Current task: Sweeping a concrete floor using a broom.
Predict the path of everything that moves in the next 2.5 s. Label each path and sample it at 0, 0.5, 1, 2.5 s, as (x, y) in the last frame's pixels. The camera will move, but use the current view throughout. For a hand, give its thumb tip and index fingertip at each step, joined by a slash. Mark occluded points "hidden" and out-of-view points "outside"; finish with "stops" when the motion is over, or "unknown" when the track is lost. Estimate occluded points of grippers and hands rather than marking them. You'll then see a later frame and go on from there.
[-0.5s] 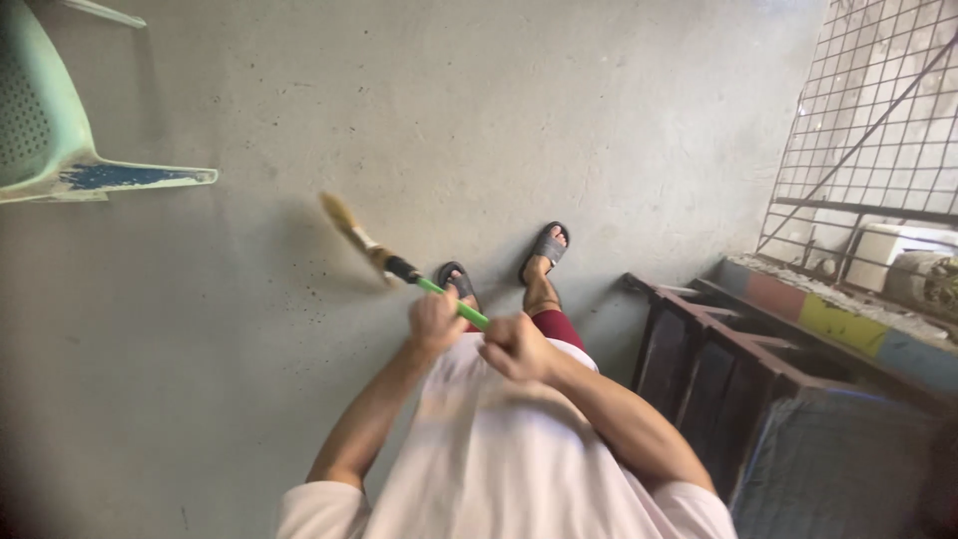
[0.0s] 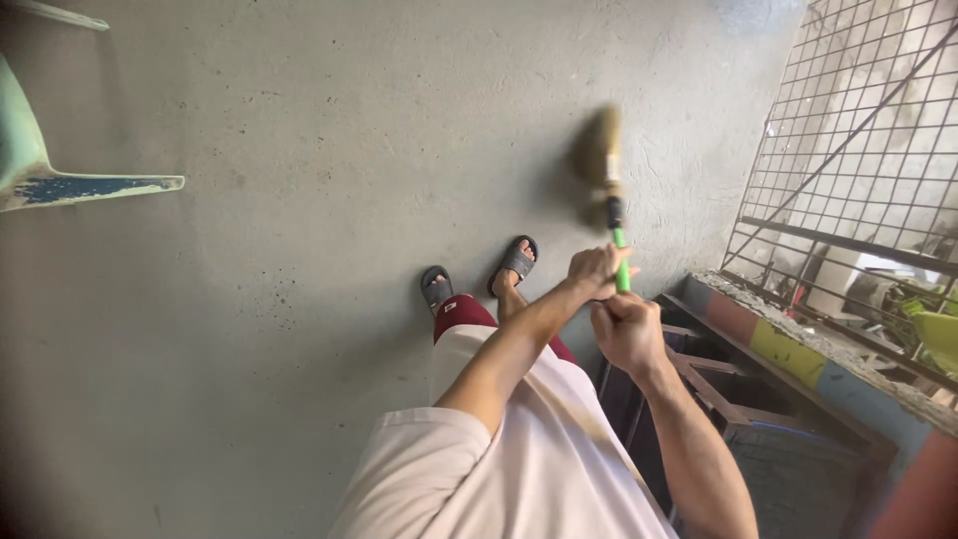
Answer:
straw broom with green handle: (615, 214) (427, 210) (155, 156) (677, 78)
left hand: (636, 273)/(619, 266) (557, 308)/(542, 303) (279, 183)/(269, 176) (623, 210)/(609, 196)
right hand: (601, 308)/(603, 323) (528, 390)/(532, 383) (238, 198)/(244, 207) (566, 249)/(607, 270)

